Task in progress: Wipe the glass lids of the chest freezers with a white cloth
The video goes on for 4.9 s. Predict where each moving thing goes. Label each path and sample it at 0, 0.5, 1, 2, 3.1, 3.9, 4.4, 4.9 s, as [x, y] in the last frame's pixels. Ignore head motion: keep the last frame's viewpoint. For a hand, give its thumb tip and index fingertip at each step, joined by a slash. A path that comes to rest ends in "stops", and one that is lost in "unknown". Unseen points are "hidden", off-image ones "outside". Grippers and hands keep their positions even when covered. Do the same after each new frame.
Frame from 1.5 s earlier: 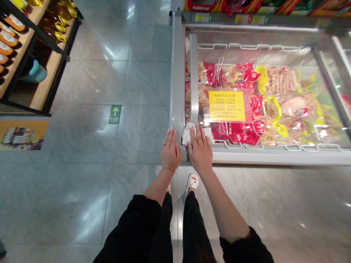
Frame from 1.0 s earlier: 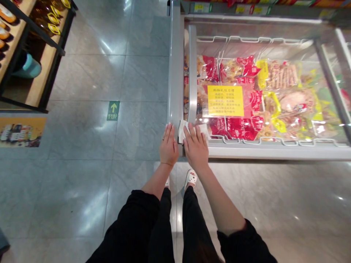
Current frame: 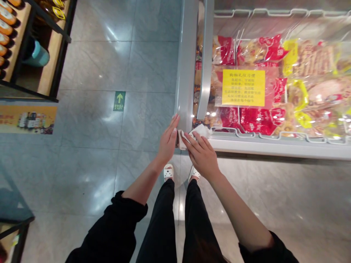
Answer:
white cloth: [194, 137] [188, 131] [185, 138] [181, 122] [184, 86] [182, 73] [185, 63] [184, 54]
left hand: [174, 129]/[180, 117] [182, 142]/[183, 122] [191, 148]/[194, 133] [188, 132]/[186, 116] [187, 97]/[188, 80] [187, 84]/[189, 68] [187, 75]/[190, 56] [187, 65]/[191, 47]
right hand: [189, 149]/[180, 138] [199, 142]/[188, 130] [202, 131]/[197, 114] [204, 129]/[198, 112] [199, 91]/[197, 72] [199, 79]/[195, 54] [198, 44]/[197, 27] [201, 42]/[202, 23]

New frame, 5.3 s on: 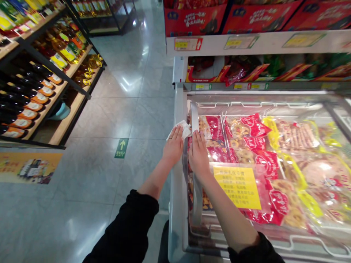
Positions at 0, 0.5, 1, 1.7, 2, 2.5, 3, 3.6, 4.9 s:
white cloth: [180, 131] [181, 122] [182, 112] [182, 96] [182, 101] [183, 97] [191, 103] [189, 109] [194, 130]
left hand: [181, 140]/[183, 128] [180, 131]/[182, 120] [181, 121]/[182, 111] [182, 102]/[180, 94] [183, 108]/[183, 99] [182, 102]/[184, 95] [192, 105]/[194, 102] [195, 113]/[200, 106] [197, 137]/[202, 123]
right hand: [191, 145]/[192, 131] [189, 122]/[187, 113] [191, 121]/[189, 111] [190, 118]/[189, 108] [191, 118]/[189, 108] [195, 120]/[194, 110] [200, 130]/[199, 118] [199, 110]/[197, 101] [206, 142]/[200, 131]

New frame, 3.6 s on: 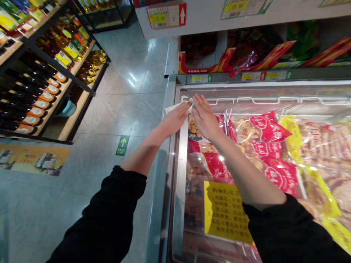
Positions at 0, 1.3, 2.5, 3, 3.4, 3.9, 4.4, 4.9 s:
white cloth: [179, 109] [182, 135] [182, 172] [182, 201] [182, 191] [182, 201] [180, 217] outside
left hand: [187, 113]/[194, 105] [185, 144]/[192, 127] [185, 182]/[193, 163] [182, 213]/[191, 193] [184, 202]/[191, 182] [183, 212]/[189, 194] [182, 229]/[183, 213] outside
right hand: [191, 110]/[189, 98] [197, 150]/[192, 135] [202, 167]/[200, 149] [203, 193]/[203, 172] [204, 194]/[204, 172] [204, 199]/[203, 176] [208, 245]/[205, 215] outside/[213, 252]

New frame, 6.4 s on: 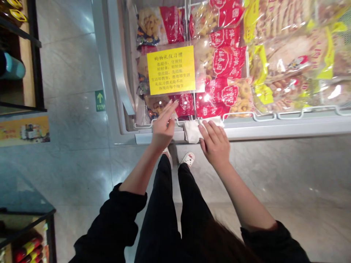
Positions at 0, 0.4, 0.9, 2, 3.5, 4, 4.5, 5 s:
white cloth: [202, 130] [209, 130] [218, 132] [228, 131] [318, 121] outside outside outside
left hand: [173, 117]/[181, 103] [198, 113]/[210, 101] [206, 120]/[214, 105] [205, 123]/[215, 107] [277, 116]/[295, 94] [296, 118]/[319, 100] [341, 108]/outside [336, 112]/outside
right hand: [198, 139]/[194, 125] [205, 141]/[202, 129] [213, 141]/[210, 130] [228, 142]/[222, 131] [314, 132]/[313, 118] [347, 126]/outside outside outside

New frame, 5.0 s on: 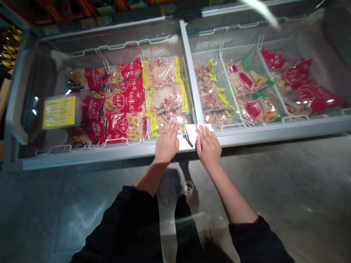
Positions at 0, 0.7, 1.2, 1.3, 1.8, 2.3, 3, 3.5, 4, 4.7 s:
white cloth: [197, 134] [190, 138] [195, 144] [202, 148] [206, 143] [216, 138] [221, 140] [226, 131] [238, 132] [262, 133]
left hand: [174, 138]/[180, 121] [173, 138]/[179, 122] [172, 138]/[177, 122] [172, 138]/[177, 122] [172, 137]/[176, 122] [173, 138]/[177, 122] [206, 134]/[217, 116] [213, 134]/[217, 122] [207, 135]/[217, 118] [233, 130]/[237, 113]
right hand: [198, 139]/[195, 129] [192, 146]/[185, 138] [200, 152]/[193, 145] [204, 156]/[198, 151] [204, 148]/[206, 136] [213, 145]/[207, 135] [218, 151]/[213, 143] [221, 144]/[216, 137] [235, 143]/[228, 137] [261, 139]/[249, 134]

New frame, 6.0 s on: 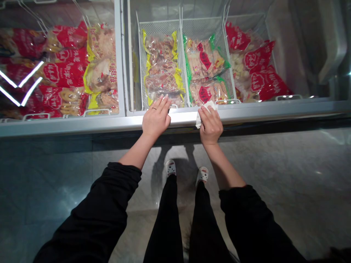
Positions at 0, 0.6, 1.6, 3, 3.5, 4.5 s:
white cloth: [206, 113] [221, 112] [256, 110] [276, 107] [291, 106] [296, 111]
left hand: [165, 114]/[172, 100] [203, 107]/[213, 92] [215, 107]/[224, 91] [250, 108]/[261, 92] [249, 84]/[253, 66] [252, 88]/[252, 73]
right hand: [205, 118]/[196, 110] [221, 118]/[211, 110] [255, 116]/[242, 109] [274, 116]/[269, 101] [287, 112]/[283, 97] [293, 117]/[283, 107]

